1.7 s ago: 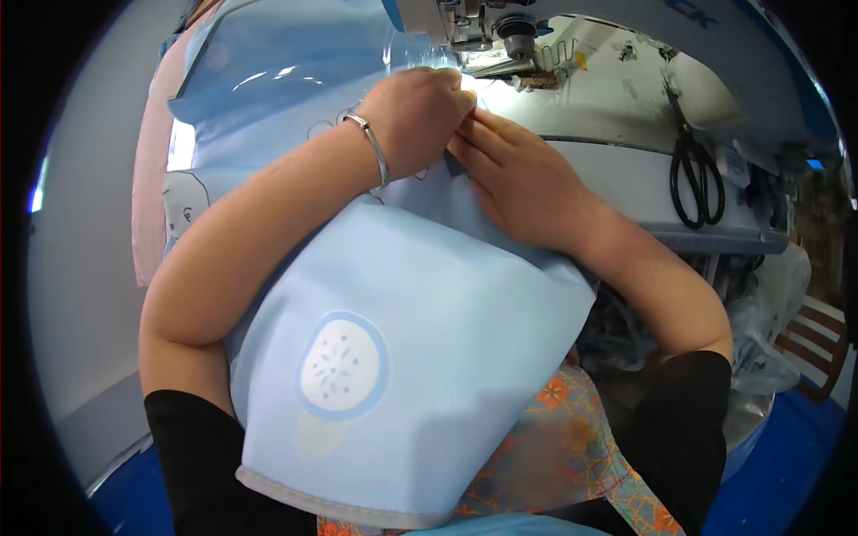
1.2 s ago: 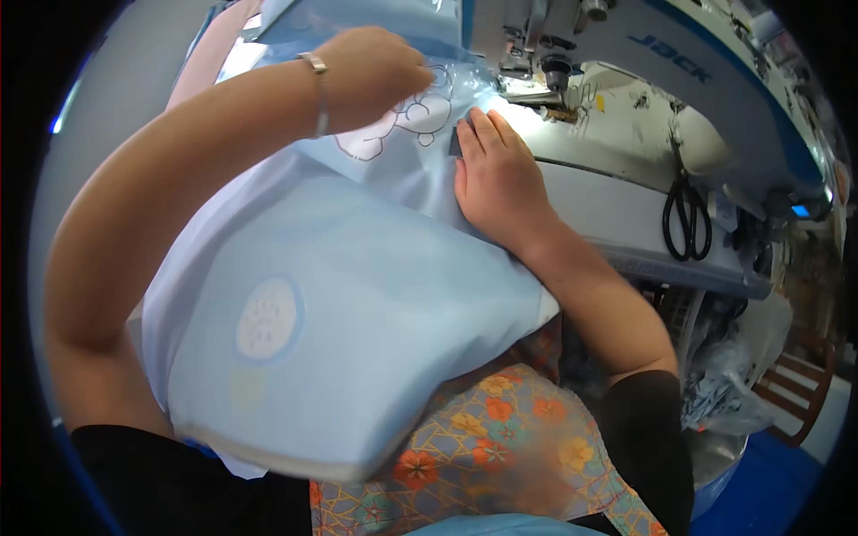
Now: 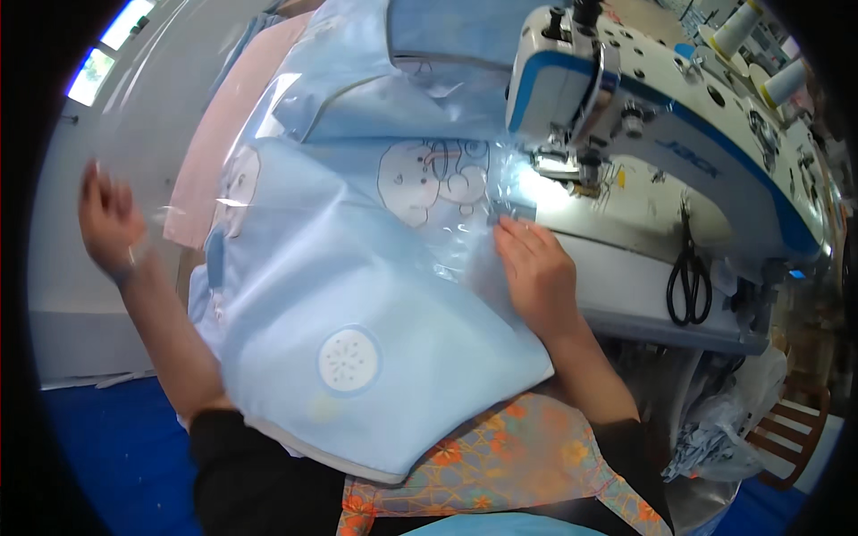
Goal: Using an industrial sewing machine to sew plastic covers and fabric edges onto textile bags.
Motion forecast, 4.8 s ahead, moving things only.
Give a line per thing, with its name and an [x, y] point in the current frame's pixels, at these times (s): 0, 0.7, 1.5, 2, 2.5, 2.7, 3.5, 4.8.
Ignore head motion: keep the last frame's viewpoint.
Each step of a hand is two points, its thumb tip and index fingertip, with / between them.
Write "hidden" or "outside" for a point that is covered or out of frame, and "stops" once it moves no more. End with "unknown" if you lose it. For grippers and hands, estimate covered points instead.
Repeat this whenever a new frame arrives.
light blue printed fabric bag: [375, 248] [395, 276] [382, 308] [399, 301] [419, 304] [416, 288] [443, 238] [428, 293]
clear plastic cover: [322, 154] [345, 269] [291, 229] [312, 227] [331, 222] [330, 210] [377, 208] [327, 167]
left hand: [91, 178]/[99, 158] [385, 177]/[396, 157] [511, 248]/[490, 226] [490, 230]/[499, 222] [512, 234]/[510, 226] [513, 213]/[510, 206] [439, 356]/[457, 265] [466, 209]/[494, 178]
right hand: [503, 247]/[500, 232] [512, 244]/[507, 234] [504, 259]/[491, 246] [533, 306]/[503, 272] [533, 278]/[511, 259] [538, 262]/[515, 243] [561, 264]/[548, 242] [566, 269]/[557, 236]

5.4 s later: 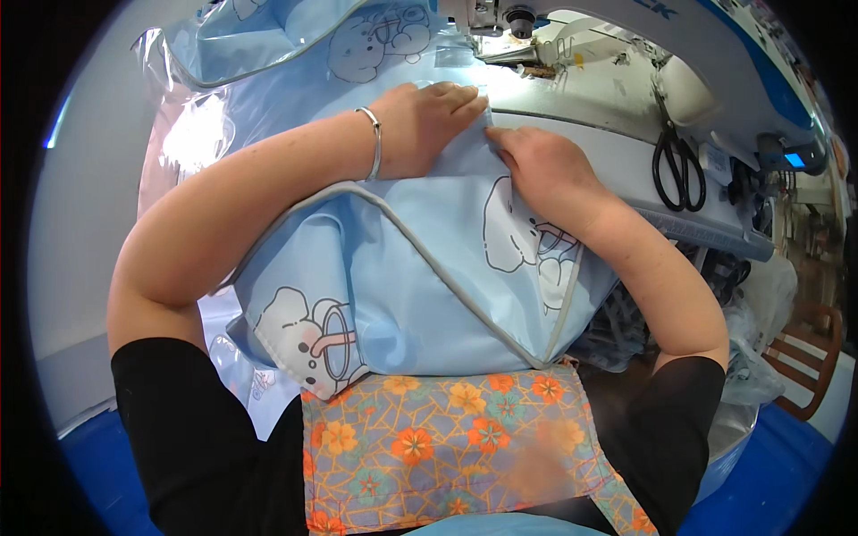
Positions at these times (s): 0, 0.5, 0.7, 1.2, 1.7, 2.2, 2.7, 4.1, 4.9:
light blue printed fabric bag: [395, 214] [397, 199] [389, 199] [410, 206] [396, 199] [388, 197] [400, 206] [394, 206] [387, 208]
clear plastic cover: [275, 107] [277, 98] [262, 77] [274, 106] [262, 117] [257, 110] [258, 104] [252, 91] [258, 82]
left hand: [426, 133]/[483, 95] [453, 111]/[469, 100] [447, 102]/[455, 100] [446, 122]/[452, 105] [448, 95]/[463, 89] [452, 89]/[452, 86] [449, 84]/[458, 78] [415, 65]/[431, 51] [424, 71]/[436, 62]
right hand: [504, 151]/[493, 137] [502, 145]/[489, 132] [502, 139]/[485, 125] [490, 128]/[488, 122] [473, 140]/[471, 111] [460, 131]/[467, 107] [468, 132]/[470, 107] [470, 123]/[461, 105] [470, 117]/[461, 101]

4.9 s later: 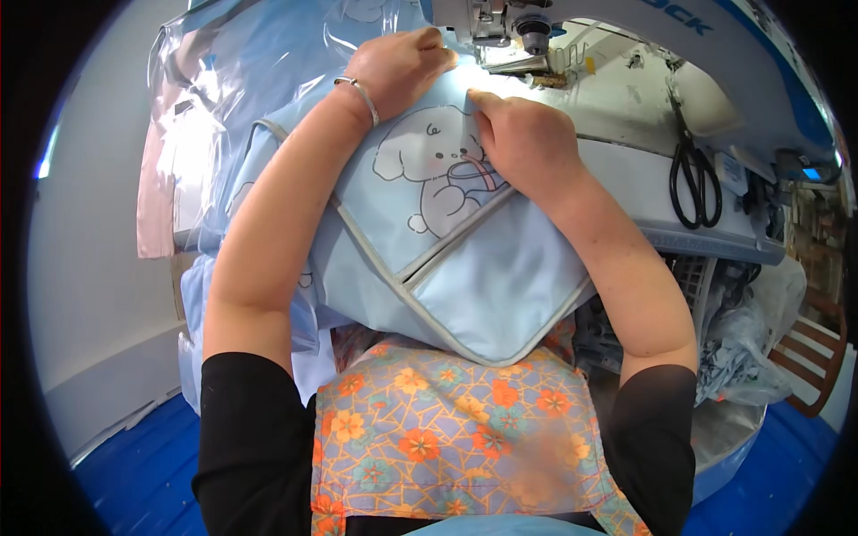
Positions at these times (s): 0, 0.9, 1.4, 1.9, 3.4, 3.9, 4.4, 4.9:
light blue printed fabric bag: [395, 208] [398, 211] [405, 222] [400, 201] [365, 191] [338, 156] [328, 208] [333, 202]
clear plastic cover: [268, 74] [291, 69] [296, 74] [291, 56] [300, 33] stops
left hand: [438, 68]/[451, 59] [445, 99]/[455, 95] [455, 105]/[457, 103] [461, 90]/[460, 91] [367, 278]/[341, 216] [274, 134]/[286, 110] [293, 308]/[284, 313] [317, 222]/[285, 201]
right hand: [484, 116]/[475, 99] [484, 109]/[479, 102] [491, 110]/[487, 104] [504, 132]/[489, 112] [486, 104]/[477, 90] [446, 117]/[450, 101] [464, 114]/[473, 88] [469, 110]/[479, 84]

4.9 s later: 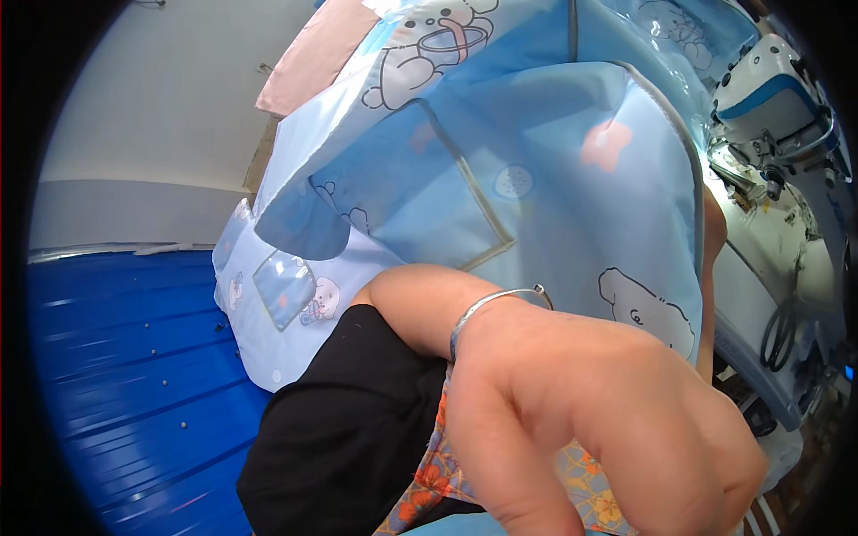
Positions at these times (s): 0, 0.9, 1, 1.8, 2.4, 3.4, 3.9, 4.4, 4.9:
light blue printed fabric bag: [509, 174] [538, 146] [542, 139] [560, 166] [555, 210] [570, 204] [555, 145] [554, 165] [607, 233]
clear plastic cover: [657, 54] outside outside [531, 193] [536, 216] [553, 211] [563, 185] [551, 198] [590, 248]
left hand: [645, 226]/[650, 195] outside outside [445, 356]/[443, 352] [658, 196]/[640, 181] [675, 214]/[668, 199] [529, 135]/[520, 90] [509, 131]/[533, 90] [715, 196]/[731, 172]
right hand: [670, 178]/[684, 161] [636, 204]/[634, 165] [632, 203]/[631, 164] [656, 256]/[638, 230] [654, 302]/[641, 283] [669, 256]/[662, 231] [628, 255]/[609, 209] [614, 297]/[604, 247] [673, 266]/[646, 260]

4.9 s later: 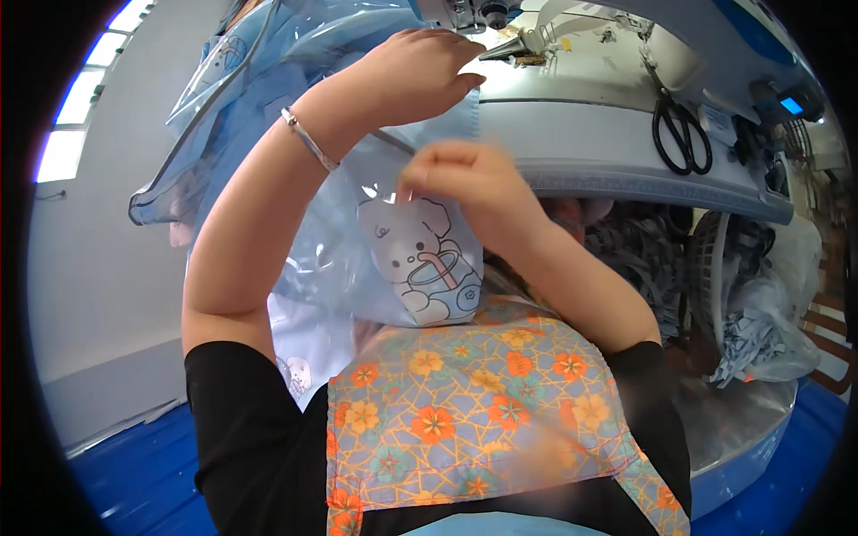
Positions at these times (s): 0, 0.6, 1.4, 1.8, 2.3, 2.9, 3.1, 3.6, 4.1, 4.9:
light blue printed fabric bag: [362, 181] [361, 205] [339, 159] [344, 158] [401, 175] [404, 171] [460, 189] stops
clear plastic cover: [355, 201] [369, 228] [364, 201] [381, 210] [387, 191] [385, 185] [424, 174] [424, 174] [424, 174] [302, 172]
light blue fabric strap: hidden hidden hidden hidden hidden [745, 318] [732, 268] [612, 163] [528, 91] [519, 261]
left hand: [470, 75]/[478, 47] [457, 107]/[459, 74] [475, 105]/[465, 89] [469, 105]/[466, 86] [441, 92]/[443, 87] [439, 90]/[443, 78] [506, 128]/[541, 102] [587, 151]/[576, 162] [503, 71]/[509, 90] [492, 335]/[517, 329]
right hand: [422, 158]/[405, 174] [491, 191]/[457, 169] [479, 186]/[461, 162] [504, 159]/[482, 126] [762, 227]/[768, 224] [753, 315]/[754, 313] [720, 279]/[719, 274] [692, 200]/[686, 173] [572, 51]/[541, 31] [372, 34]/[348, 53]

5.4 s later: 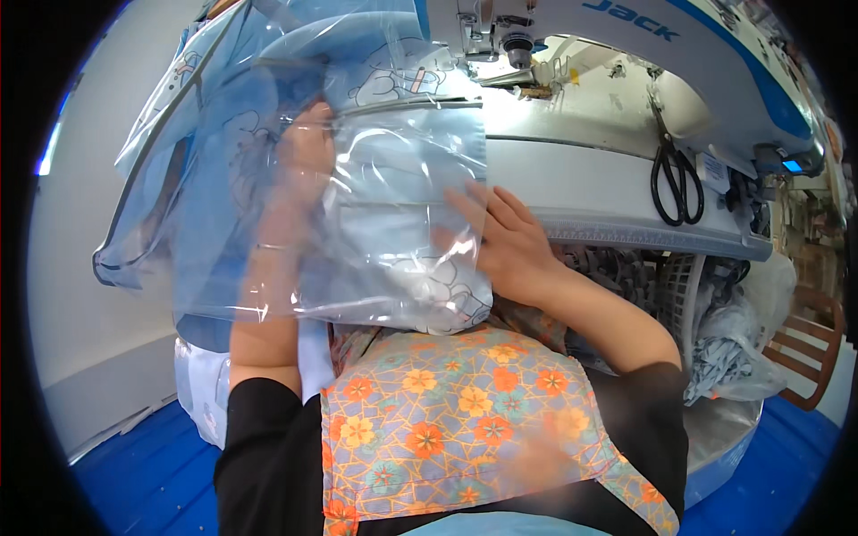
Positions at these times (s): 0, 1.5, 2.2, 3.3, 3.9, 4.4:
light blue printed fabric bag: [342, 174] [344, 189] [347, 208] [335, 194] [343, 196] [333, 189]
clear plastic cover: [355, 201] [344, 221] [354, 233] [341, 220] [372, 224] [374, 230]
light blue fabric strap: [326, 174] [434, 167] [437, 150] [403, 195] stops
left hand: [324, 128]/[329, 114] [453, 95]/[448, 88] [449, 85]/[445, 86] [359, 351]/[364, 306] [452, 116]/[462, 106] [458, 120]/[470, 100]
right hand: [476, 250]/[439, 238] [470, 194]/[456, 174] [483, 150]/[484, 118] [475, 135]/[472, 123] [486, 195]/[469, 155] [480, 203]/[462, 177]

